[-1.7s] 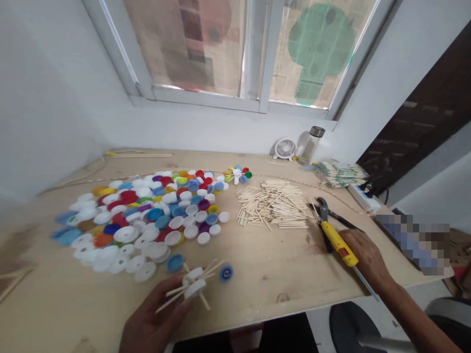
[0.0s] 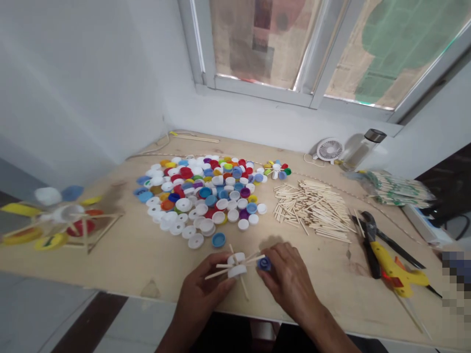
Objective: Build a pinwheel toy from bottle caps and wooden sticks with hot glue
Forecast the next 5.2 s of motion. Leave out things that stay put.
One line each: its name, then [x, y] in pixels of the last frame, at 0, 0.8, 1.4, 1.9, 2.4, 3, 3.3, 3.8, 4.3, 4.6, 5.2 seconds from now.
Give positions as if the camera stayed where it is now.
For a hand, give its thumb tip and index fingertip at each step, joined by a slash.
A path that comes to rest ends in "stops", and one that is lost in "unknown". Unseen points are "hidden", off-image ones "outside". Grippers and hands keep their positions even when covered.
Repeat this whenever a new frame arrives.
white cap hub with stick spokes: [236, 265] [238, 268] [237, 270] [233, 271] [229, 269] [229, 269] [230, 270] [235, 272] [244, 276] [244, 277] [244, 280]
dark blue cap with swirl logo: [264, 264] [264, 261] [262, 265] [261, 265] [259, 265] [257, 264] [257, 266] [261, 269] [267, 280] stops
left hand: [235, 276]/[228, 262] [238, 279]/[232, 264] [237, 279]/[229, 263] [233, 276]/[223, 265] [230, 276]/[221, 264] [230, 276]/[221, 264] [233, 276]/[222, 265] [234, 277]/[227, 265] [244, 288]/[241, 271] [246, 290]/[244, 271] [245, 294]/[240, 271]
right hand: [265, 268]/[262, 257] [262, 270]/[255, 254] [257, 277]/[254, 258] [251, 280]/[259, 262] [254, 279]/[259, 256] [250, 279]/[255, 261] [249, 280]/[253, 263] [263, 278]/[263, 255] [252, 289]/[250, 272] [253, 288]/[251, 275] [255, 295]/[252, 271]

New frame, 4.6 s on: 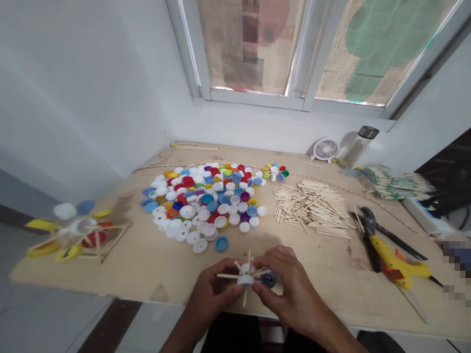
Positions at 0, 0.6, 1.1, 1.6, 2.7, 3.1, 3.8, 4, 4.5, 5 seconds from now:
white cap hub with stick spokes: [246, 275] [245, 278] [235, 273] [233, 273] [234, 274] [224, 280] [166, 270] [171, 271] [217, 268] hidden
dark blue cap with swirl logo: [268, 278] [268, 279] [256, 269] [255, 270] [256, 272] [247, 274] [190, 254] [194, 257] [238, 259] hidden
light blue bottle cap: [222, 244] [222, 244] [222, 244] [222, 244] [222, 244] [222, 244] [218, 243] [223, 245] [271, 259] [272, 263]
short wooden stick: hidden hidden [304, 225] [300, 231] [284, 236] stops
left hand: [247, 286]/[246, 270] [246, 290]/[242, 270] [235, 283]/[230, 268] [232, 284]/[229, 267] [232, 291]/[230, 271] [220, 292]/[218, 272] [165, 281]/[158, 273] [169, 282]/[161, 275] [218, 277]/[211, 266] unknown
right hand: [254, 285]/[251, 272] [256, 290]/[252, 268] [312, 231]/[311, 237] [313, 240]/[312, 245] [289, 216]/[287, 217] [293, 220]/[293, 222] [219, 250]/[221, 245] [227, 247]/[227, 248] [278, 260]/[268, 254] [388, 266]/[378, 249]

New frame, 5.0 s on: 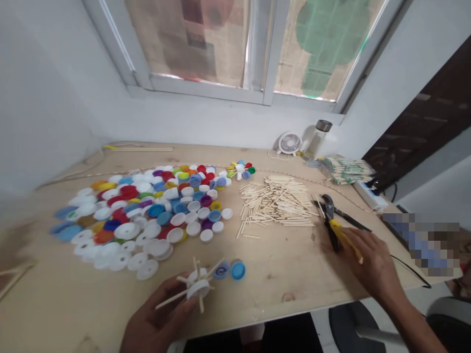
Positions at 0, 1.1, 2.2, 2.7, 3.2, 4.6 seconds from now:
white cap hub with stick spokes: hidden [209, 297] [280, 349] [214, 296] [205, 288] [202, 296]
yellow hot glue gun: [347, 240] [332, 244] [284, 249] [337, 205] [331, 241] [260, 315]
dark blue cap with swirl logo: hidden [236, 286] outside [238, 283] [227, 273] [218, 276]
wooden stick: hidden hidden [272, 294] [316, 228] hidden [318, 230]
right hand: [344, 246]/[335, 232] [313, 255]/[312, 239] [268, 269]/[270, 260] [325, 211]/[328, 208] [309, 251]/[309, 252] [251, 311]/[264, 320]

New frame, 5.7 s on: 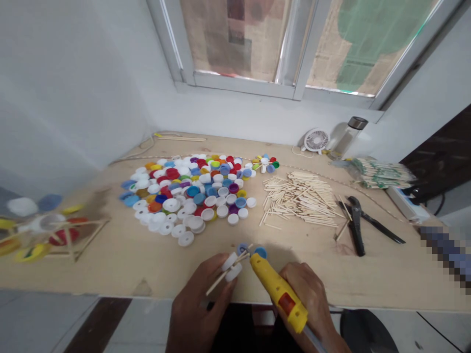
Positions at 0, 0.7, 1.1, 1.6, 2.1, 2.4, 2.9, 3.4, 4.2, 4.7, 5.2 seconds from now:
white cap hub with stick spokes: [232, 266] [230, 265] [227, 264] [229, 266] [229, 267] [229, 269] [223, 270] [222, 268] [223, 261] [227, 261] [232, 265]
yellow hot glue gun: [280, 291] [281, 287] [288, 285] [287, 296] [286, 293] [298, 286] [375, 246] [375, 243] [374, 248] stops
dark blue cap with swirl logo: [242, 250] [241, 249] [243, 252] [247, 257] [248, 258] [248, 260] [242, 261] [242, 260] [241, 253] [244, 256] [248, 263]
light blue bottle cap: [260, 253] [260, 253] [260, 253] [260, 253] [260, 253] [260, 253] [260, 253] [260, 253] [260, 253] [267, 247] [253, 252]
left hand: [228, 277]/[228, 262] [228, 276]/[226, 262] [228, 272]/[219, 262] [229, 273]/[220, 263] [230, 275]/[221, 264] [228, 273]/[219, 264] [218, 275]/[212, 267] [221, 272]/[210, 263] [224, 265]/[214, 255] [224, 271]/[219, 258] [228, 277]/[228, 260]
right hand: [276, 284]/[282, 298] [279, 282]/[283, 294] [283, 282]/[290, 294] [281, 293]/[287, 299] [281, 287]/[288, 297] [293, 281]/[297, 291] [373, 251]/[368, 244] [379, 249]/[368, 240] [276, 269]/[270, 253] [268, 255]/[263, 242] [256, 263]/[247, 246]

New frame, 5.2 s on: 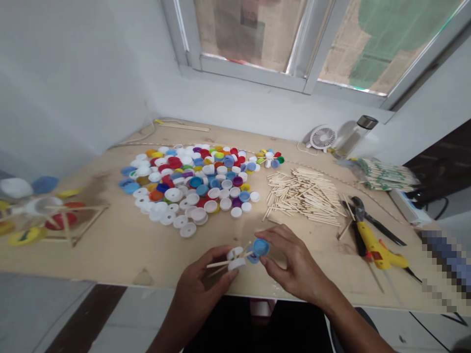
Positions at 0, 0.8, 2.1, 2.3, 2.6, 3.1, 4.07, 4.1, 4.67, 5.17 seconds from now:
white cap hub with stick spokes: [236, 259] [239, 263] [252, 267] [248, 264] [241, 258] [229, 251] [234, 245] [235, 245] [232, 246] [234, 249]
yellow hot glue gun: [378, 249] [378, 249] [378, 249] [378, 249] [378, 249] [378, 249] [378, 249] [378, 249] [373, 246] [337, 283]
dark blue cap with swirl logo: [252, 258] hidden [260, 290] [255, 288] [247, 278] [236, 269] [243, 259] stops
light blue bottle cap: [260, 247] [261, 257] [273, 275] [269, 273] [260, 268] [248, 258] [252, 251] [252, 251] [251, 250] [252, 247]
white bottle cap: [255, 197] [255, 197] [255, 197] [255, 197] [255, 197] [255, 196] [267, 234] stops
left hand: [233, 271]/[232, 254] [239, 271]/[232, 258] [247, 281]/[247, 254] [248, 278]/[246, 258] [243, 266]/[238, 253] [230, 256]/[228, 247] [235, 247]/[228, 243] [235, 247]/[229, 244] [235, 251]/[226, 241] [238, 256]/[226, 244]
right hand: [262, 259]/[253, 241] [261, 267]/[253, 248] [258, 275]/[258, 239] [252, 274]/[254, 240] [262, 251]/[261, 223] [252, 201]/[254, 194] [347, 250]/[340, 234] [359, 251]/[351, 236] [379, 252]/[373, 239] [324, 278]/[316, 266]

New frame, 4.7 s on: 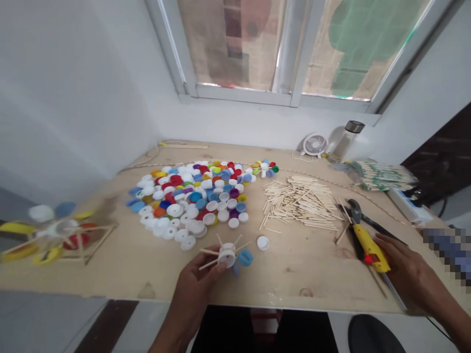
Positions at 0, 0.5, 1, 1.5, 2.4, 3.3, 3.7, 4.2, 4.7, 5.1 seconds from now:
yellow hot glue gun: [372, 248] [329, 287] [276, 296] [275, 291] [276, 292] [276, 294] [276, 291] [278, 288] [276, 288] [280, 285]
left hand: [228, 259]/[221, 251] [231, 264]/[221, 253] stops
right hand: [378, 253]/[371, 240] [316, 282]/[310, 271] [265, 294]/[273, 300] [265, 290]/[276, 297] [270, 287]/[278, 300] [270, 285]/[278, 298] [274, 280]/[280, 296] [277, 279]/[280, 295] [274, 279]/[277, 294] [273, 284]/[282, 295]

